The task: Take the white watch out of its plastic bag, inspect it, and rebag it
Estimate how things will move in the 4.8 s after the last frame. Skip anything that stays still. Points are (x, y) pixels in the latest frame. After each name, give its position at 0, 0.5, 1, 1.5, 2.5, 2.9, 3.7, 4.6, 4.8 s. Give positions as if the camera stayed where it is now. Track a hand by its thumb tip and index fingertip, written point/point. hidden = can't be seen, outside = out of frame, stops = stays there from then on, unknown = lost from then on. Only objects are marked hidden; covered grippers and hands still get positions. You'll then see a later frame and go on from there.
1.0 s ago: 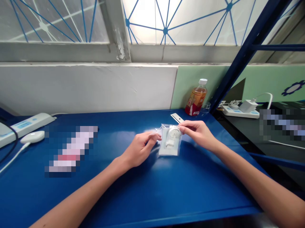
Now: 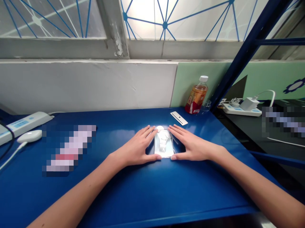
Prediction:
clear plastic bag with white card and round tag: (164, 144) (164, 144) (163, 143) (164, 143) (161, 138) (161, 138) (161, 137) (164, 140) (162, 140)
left hand: (162, 159)/(160, 130) (162, 160)/(159, 130) (162, 160)/(159, 130) (162, 157)/(158, 130) (156, 148)/(153, 130) (157, 150)/(152, 132) (157, 146)/(152, 132) (159, 151)/(156, 132) (158, 151)/(156, 133)
right hand: (173, 161)/(168, 129) (172, 160)/(168, 128) (173, 160)/(168, 128) (173, 158)/(166, 128) (173, 145)/(168, 129) (173, 145)/(168, 129) (173, 145)/(168, 129) (173, 136)/(170, 130) (171, 148)/(166, 132)

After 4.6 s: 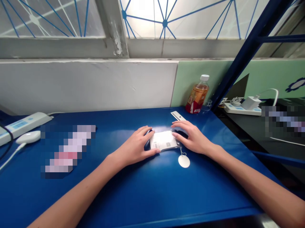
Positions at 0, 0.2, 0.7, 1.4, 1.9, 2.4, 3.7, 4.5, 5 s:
clear plastic bag with white card and round tag: (165, 140) (163, 141) (161, 141) (162, 141) (163, 142) (160, 142) (160, 141) (162, 142) (153, 135)
white wristwatch: hidden hidden hidden hidden hidden hidden (179, 137) (196, 119) (172, 112)
left hand: (159, 152)/(156, 132) (158, 152)/(156, 133) (157, 151)/(159, 135) (160, 151)/(159, 133) (160, 151)/(160, 135) (154, 151)/(154, 135) (159, 150)/(158, 133) (160, 153)/(158, 133) (170, 134)/(175, 138)
right hand: (174, 136)/(171, 130) (172, 148)/(166, 132) (169, 146)/(165, 134) (171, 140)/(165, 135) (175, 139)/(165, 132) (176, 138)/(170, 136) (176, 145)/(170, 135) (191, 115)/(191, 124) (165, 103)/(161, 115)

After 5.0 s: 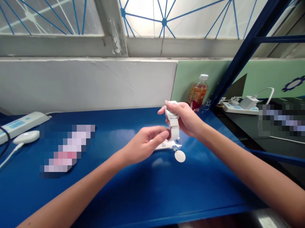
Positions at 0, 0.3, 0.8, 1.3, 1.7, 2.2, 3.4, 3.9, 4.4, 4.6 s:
white wristwatch: (172, 111) (160, 112) (158, 116) (159, 114) (160, 114) (160, 114) (159, 115) (158, 112) (159, 115) (158, 117)
left hand: (169, 132)/(174, 137) (166, 128)/(174, 135) (167, 132)/(179, 140) (166, 133)/(179, 140) (166, 134)/(179, 141) (166, 134)/(179, 141) (166, 134)/(179, 142) (166, 131)/(175, 138) (168, 136)/(181, 143) (169, 139)/(182, 144)
right hand: (164, 102)/(161, 114) (157, 100)/(148, 109) (158, 106)/(143, 109) (159, 105)/(143, 112) (160, 105)/(143, 111) (160, 105)/(143, 111) (162, 105)/(144, 111) (158, 109)/(148, 110) (155, 112)/(145, 112) (154, 117)/(144, 116)

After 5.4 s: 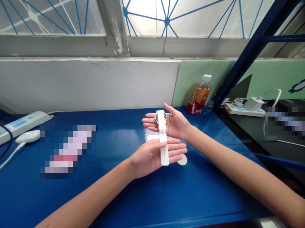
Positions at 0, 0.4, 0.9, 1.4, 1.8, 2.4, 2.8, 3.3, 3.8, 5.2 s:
clear plastic bag with white card and round tag: (154, 137) (154, 137) (154, 137) (154, 137) (154, 137) (154, 137) (154, 137) (154, 137) (154, 137) (165, 143)
white wristwatch: (161, 118) (160, 117) (160, 118) (161, 116) (175, 104) (162, 123) (162, 127) (165, 127) (164, 128) (186, 130)
left hand: (169, 141)/(182, 142) (169, 143)/(182, 142) (168, 142)/(181, 142) (168, 142)/(180, 143) (151, 126)/(174, 138) (170, 135)/(176, 138) (169, 136)/(177, 144) (170, 139)/(177, 144) (168, 137)/(176, 144) (168, 152)/(165, 129)
right hand: (163, 106)/(146, 116) (164, 105)/(146, 115) (163, 106)/(146, 115) (162, 110)/(147, 114) (174, 92)/(174, 96) (156, 114)/(153, 125) (166, 100)/(145, 116) (164, 102)/(144, 118) (165, 100)/(145, 118) (183, 128)/(179, 126)

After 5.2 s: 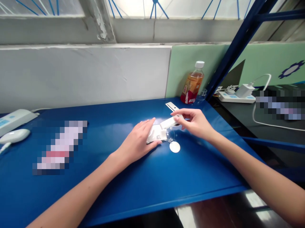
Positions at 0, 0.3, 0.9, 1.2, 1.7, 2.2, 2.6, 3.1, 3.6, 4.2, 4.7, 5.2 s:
white wristwatch: (177, 119) (182, 121) (172, 131) (170, 131) (168, 131) hidden hidden hidden hidden hidden hidden hidden
left hand: (161, 142)/(157, 120) (160, 143)/(158, 126) stops
right hand: (174, 118)/(171, 117) (183, 120)/(178, 120) (171, 128)/(169, 128) (174, 134)/(169, 128) (174, 130)/(169, 128) (175, 137)/(165, 132) (173, 143)/(162, 125) (175, 130)/(166, 125) (168, 139)/(162, 133) (167, 137)/(160, 132) (159, 153)/(160, 130) (159, 155)/(159, 130)

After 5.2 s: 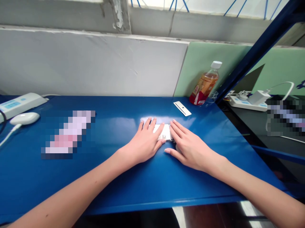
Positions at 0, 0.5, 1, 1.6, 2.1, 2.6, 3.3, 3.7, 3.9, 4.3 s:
clear plastic bag with white card and round tag: (163, 132) (165, 132) (165, 132) (168, 132) (177, 132) (173, 139) (166, 134) stops
white wristwatch: hidden hidden hidden hidden (181, 125) (170, 131) (166, 127) stops
left hand: (165, 139)/(164, 125) (165, 140)/(164, 124) (165, 140)/(164, 124) (168, 141)/(167, 123) (160, 127)/(163, 111) (171, 154)/(170, 124) (165, 141)/(161, 121) (165, 148)/(162, 119) stops
right hand: (165, 153)/(167, 128) (180, 127)/(173, 124) (180, 133)/(169, 132) (180, 129)/(173, 128) (184, 115)/(180, 114) (176, 125)/(171, 119) (174, 148)/(168, 121) (173, 149)/(168, 119) stops

